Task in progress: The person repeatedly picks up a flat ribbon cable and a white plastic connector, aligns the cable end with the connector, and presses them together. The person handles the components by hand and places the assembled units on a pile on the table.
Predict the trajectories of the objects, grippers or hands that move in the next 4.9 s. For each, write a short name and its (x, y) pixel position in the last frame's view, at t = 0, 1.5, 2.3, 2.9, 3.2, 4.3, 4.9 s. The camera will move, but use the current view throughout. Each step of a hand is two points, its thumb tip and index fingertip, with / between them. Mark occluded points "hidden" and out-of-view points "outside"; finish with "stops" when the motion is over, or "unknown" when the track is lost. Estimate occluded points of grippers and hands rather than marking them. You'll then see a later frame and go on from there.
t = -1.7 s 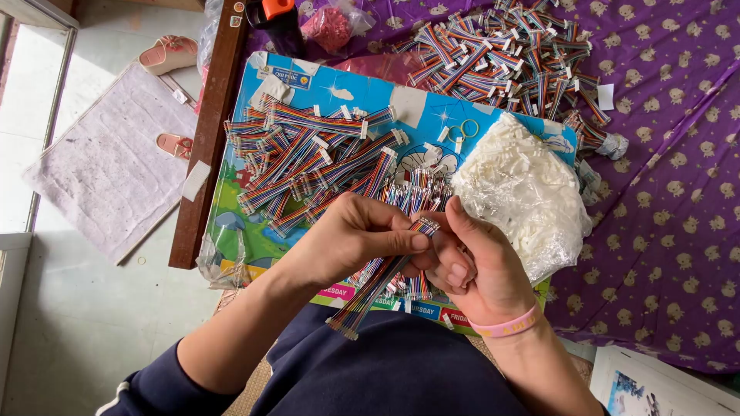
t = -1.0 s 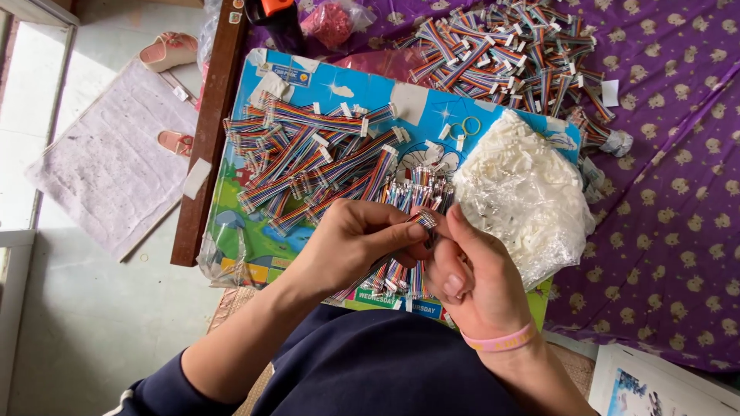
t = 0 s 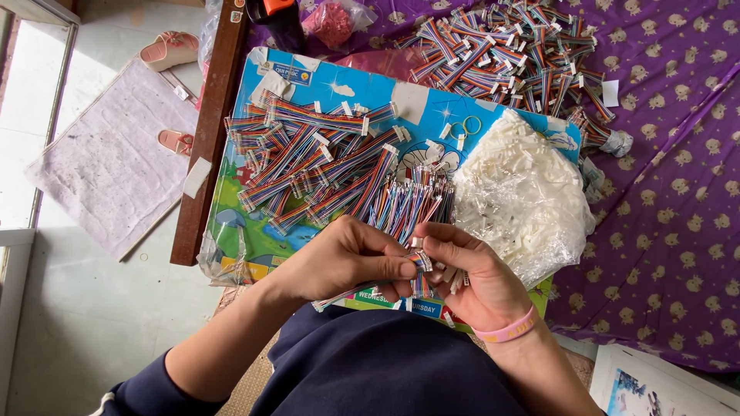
multicolored ribbon cable: (368, 281) (349, 268) (351, 265) (357, 253) (353, 248) (295, 130) (295, 130)
white plastic connector: (417, 243) (420, 255) (421, 249) (417, 247) (412, 243) (354, 132) (354, 132)
handful of white plastic connectors: (457, 278) (464, 268) (461, 258) (455, 257) (449, 253) (485, 259) hidden
left hand: (415, 274)/(413, 281) (407, 266)/(404, 273) (414, 258)/(408, 277) (403, 254)/(387, 277) (404, 245)/(390, 271) (394, 269)/(368, 252) (401, 247)/(421, 274)
right hand: (426, 248)/(418, 228) (425, 260)/(415, 250) (422, 255)/(416, 249) (419, 254)/(414, 247) (408, 248)/(407, 245) (469, 209)/(452, 213) (422, 280)/(411, 298)

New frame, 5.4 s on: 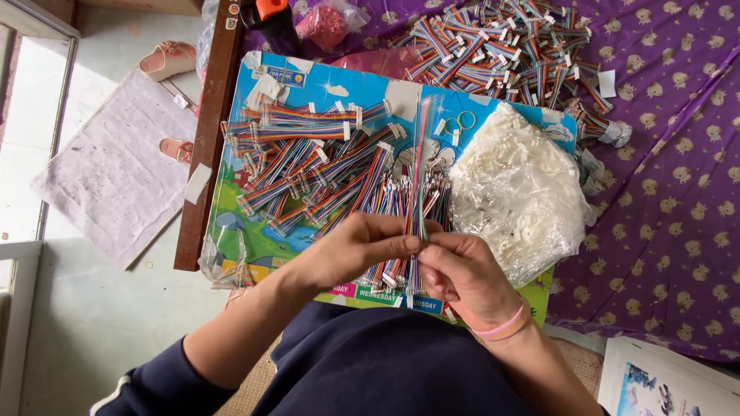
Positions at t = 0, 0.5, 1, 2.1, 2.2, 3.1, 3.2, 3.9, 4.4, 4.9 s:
multicolored ribbon cable: (417, 191) (392, 166) (399, 185) (369, 233) (368, 243) (350, 257) (349, 255) stops
white plastic connector: hidden hidden hidden (442, 213) (440, 210) (423, 234) (421, 237) (418, 241) (417, 242) (419, 231)
handful of white plastic connectors: hidden hidden hidden (457, 229) (456, 228) (468, 255) (467, 256) (464, 260) (462, 262) (458, 257)
left hand: (434, 244)/(426, 263) (387, 126)/(400, 131) (408, 126)/(416, 141) (415, 200)/(416, 213) (417, 221)/(415, 231) (408, 258)/(407, 258) (408, 254)/(408, 255) (407, 257)/(405, 258) (408, 255)/(404, 257) (407, 247)/(402, 246)
right hand: (414, 250)/(429, 272) (414, 235)/(423, 256) (413, 228)/(412, 251) (448, 201)/(415, 185) (439, 196)/(420, 191) (436, 235)/(419, 226) (431, 239)/(416, 229) (428, 245)/(414, 233) (428, 244)/(413, 237) (431, 232)/(414, 231)

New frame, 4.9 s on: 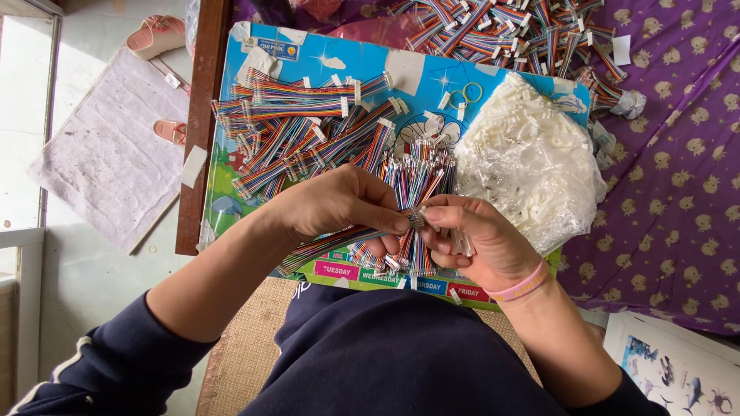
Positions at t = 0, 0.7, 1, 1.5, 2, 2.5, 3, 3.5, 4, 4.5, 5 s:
white plastic connector: (420, 216) (420, 219) (418, 217) (419, 220) (420, 219) (421, 220) (419, 222) (421, 227) (408, 233) (412, 228) (418, 216)
handful of white plastic connectors: (461, 243) (464, 243) (463, 243) (467, 245) (470, 245) (470, 245) (470, 247) (465, 225) (452, 231) (458, 229) (461, 220)
left hand: (407, 234)/(403, 233) (408, 242)/(405, 243) (408, 238)/(403, 241) (406, 238)/(403, 241) (410, 236)/(408, 238) (407, 237)/(406, 237) (410, 238)/(408, 239) (410, 241)/(407, 244) stops
right hand: (432, 216)/(415, 215) (430, 218)/(416, 211) (428, 218)/(414, 210) (428, 222)/(413, 214) (431, 222)/(416, 212) (432, 223)/(416, 213) (429, 225)/(415, 216) (427, 230)/(416, 220) (407, 237)/(406, 229) (413, 232)/(410, 225) (420, 223)/(416, 215)

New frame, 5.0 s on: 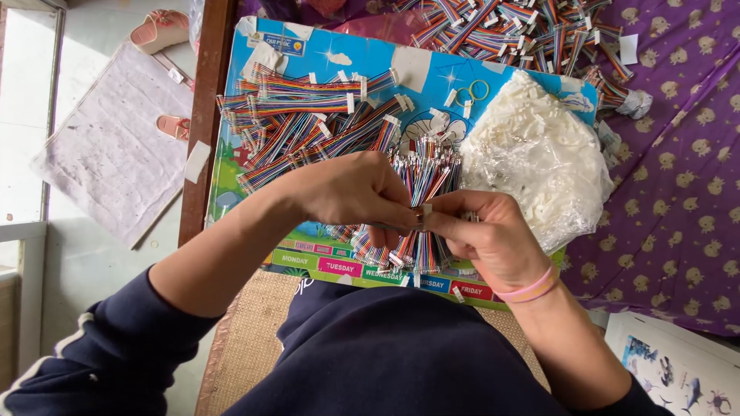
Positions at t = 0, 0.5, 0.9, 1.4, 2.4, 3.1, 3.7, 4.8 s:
multicolored ribbon cable: (353, 220) (351, 210) (357, 204) (355, 204) (322, 136) stops
multicolored ribbon cable: hidden hidden hidden hidden hidden (414, 166) (411, 161) (391, 245)
white plastic connector: (427, 213) (425, 205) (426, 199) (424, 196) (370, 112) stops
handful of white plastic connectors: (468, 217) (469, 212) (470, 209) hidden hidden (464, 260) hidden hidden
left hand: (416, 225)/(409, 241) (415, 215)/(418, 227) (407, 191)/(408, 198) (408, 204)/(402, 219) (396, 220)/(378, 224) (427, 205)/(408, 221) (431, 192)/(436, 207) (432, 215)/(429, 223)
right hand: (427, 220)/(423, 211) (424, 215)/(422, 207) (425, 207)/(422, 199) (423, 204)/(422, 194) (427, 214)/(418, 229) (441, 218)/(424, 250) (420, 233)/(432, 261) (429, 171)/(424, 195)

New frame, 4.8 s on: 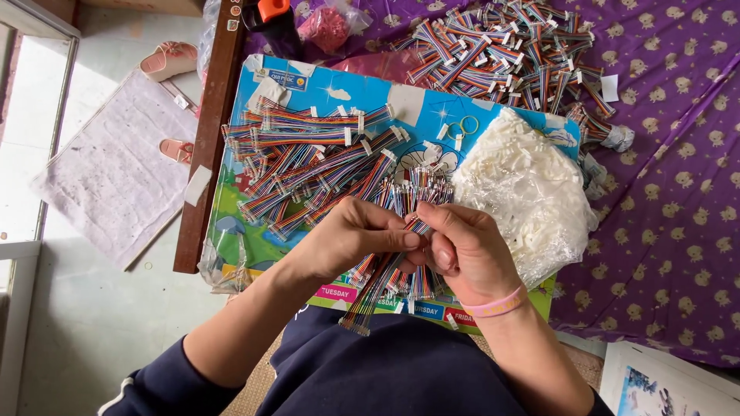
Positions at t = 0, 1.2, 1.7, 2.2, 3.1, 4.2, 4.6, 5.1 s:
multicolored ribbon cable: (383, 274) (357, 272) (360, 272) (344, 278) (339, 269) (339, 269) (343, 272) (357, 284)
white plastic connector: hidden hidden hidden (413, 254) (417, 254) (414, 264) (419, 257) (434, 267)
handful of white plastic connectors: hidden (449, 261) (453, 269) (458, 278) (461, 277) (452, 262) (458, 280) (456, 282)
left hand: (421, 245)/(419, 252) (404, 256)/(403, 268) (405, 258)/(405, 269) (401, 276)/(400, 280) (401, 270)/(401, 274) (400, 279)/(405, 279) (403, 271)/(406, 276) (413, 267)/(414, 272)
right hand: (419, 203)/(414, 225) (421, 235)/(411, 216) (412, 254)/(403, 240) (419, 261)/(407, 245) (425, 258)/(411, 242) (416, 271)/(410, 259) (425, 259)/(414, 244) (425, 246)/(416, 253)

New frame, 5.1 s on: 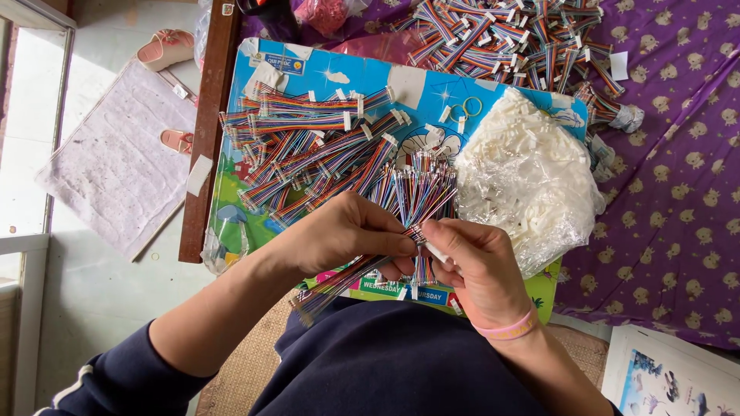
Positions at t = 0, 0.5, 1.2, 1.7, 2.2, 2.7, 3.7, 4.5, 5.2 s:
multicolored ribbon cable: (358, 269) (362, 270) (361, 271) (360, 270) (353, 264) (351, 277) (340, 273) (339, 267) (342, 257)
white plastic connector: (436, 252) (440, 252) (437, 255) (437, 248) (437, 242) (427, 257) (417, 257) (414, 247) (409, 248)
handful of white plastic connectors: (459, 266) (456, 268) hidden hidden (473, 271) (470, 278) (465, 254) (456, 252) (453, 257)
left hand: (415, 251)/(416, 257) (417, 250)/(413, 257) (415, 257)/(415, 267) (411, 262)/(410, 269) (408, 253)/(408, 260) (408, 281)/(408, 285) (406, 277)/(404, 279) (406, 261)/(404, 269) (404, 254)/(390, 278)
right hand: (427, 231)/(418, 238) (433, 230)/(423, 232) (421, 227)/(417, 243) (418, 253)/(407, 232) (445, 240)/(428, 233) (434, 256)/(420, 247) (423, 260)/(414, 249) (415, 248)/(411, 242) (403, 253)/(405, 249)

